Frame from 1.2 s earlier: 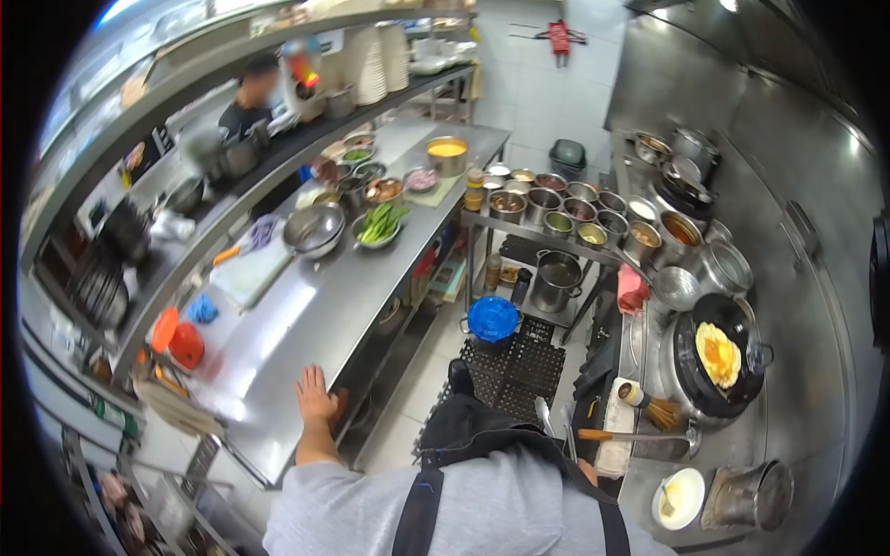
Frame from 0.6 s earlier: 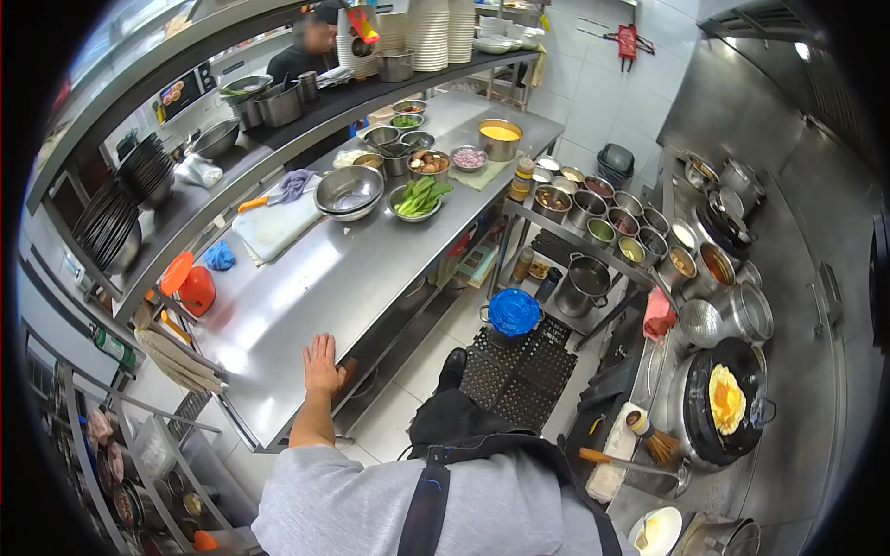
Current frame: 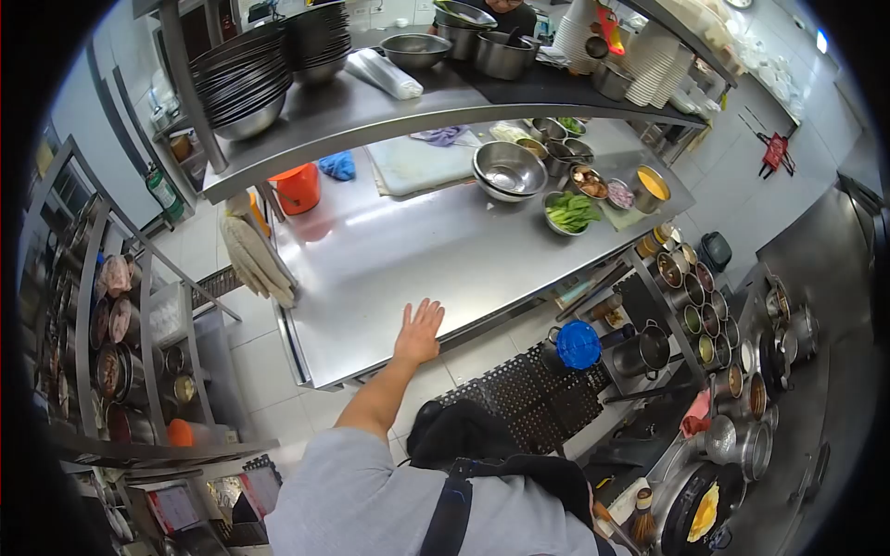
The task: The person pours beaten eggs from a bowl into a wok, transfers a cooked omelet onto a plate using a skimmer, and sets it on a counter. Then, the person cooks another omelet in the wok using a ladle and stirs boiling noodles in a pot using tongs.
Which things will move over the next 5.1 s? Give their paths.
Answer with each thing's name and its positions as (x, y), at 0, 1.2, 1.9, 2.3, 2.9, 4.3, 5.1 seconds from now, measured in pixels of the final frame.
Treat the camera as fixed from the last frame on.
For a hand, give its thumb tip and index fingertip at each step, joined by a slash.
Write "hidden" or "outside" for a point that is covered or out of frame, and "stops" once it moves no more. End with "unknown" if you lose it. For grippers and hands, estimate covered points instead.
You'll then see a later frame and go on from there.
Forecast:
left hand: (435, 341)/(441, 309) (428, 473)/(443, 468) (416, 539)/(419, 532) (466, 546)/(471, 541) (443, 520)/(444, 519) outside (416, 554)/(419, 551)

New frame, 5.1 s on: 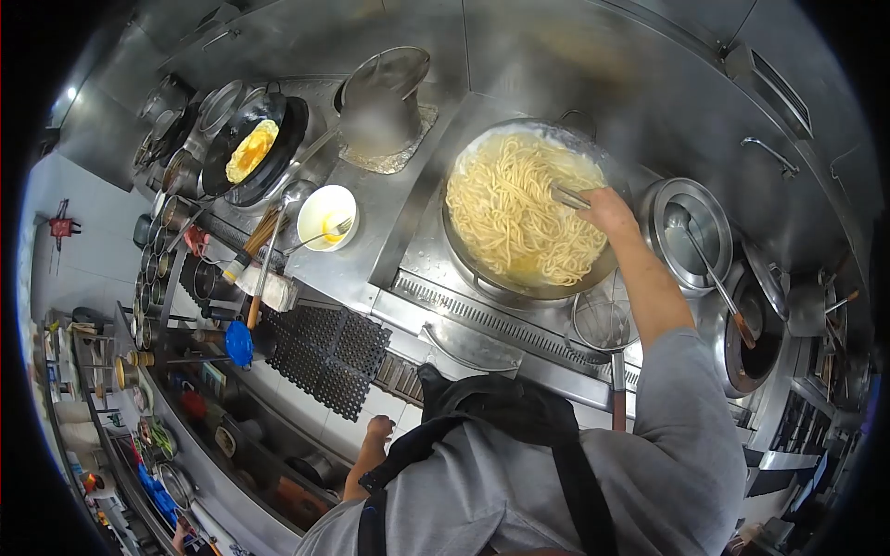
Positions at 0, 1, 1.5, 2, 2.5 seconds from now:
metal tongs: (570, 197) (557, 294) (585, 219) (667, 207) (658, 238)
yellow noodles: (524, 208) (495, 226) (523, 206) (539, 219) (539, 219)
left hand: (393, 426)/(392, 422) (379, 395)/(381, 392) (377, 414)/(377, 413) (404, 388)/(403, 382) (401, 394)/(399, 389)
right hand: (583, 213)/(581, 194) (595, 323)/(599, 298) (609, 232)/(610, 226) (695, 251)/(700, 218) (665, 297)/(688, 269)

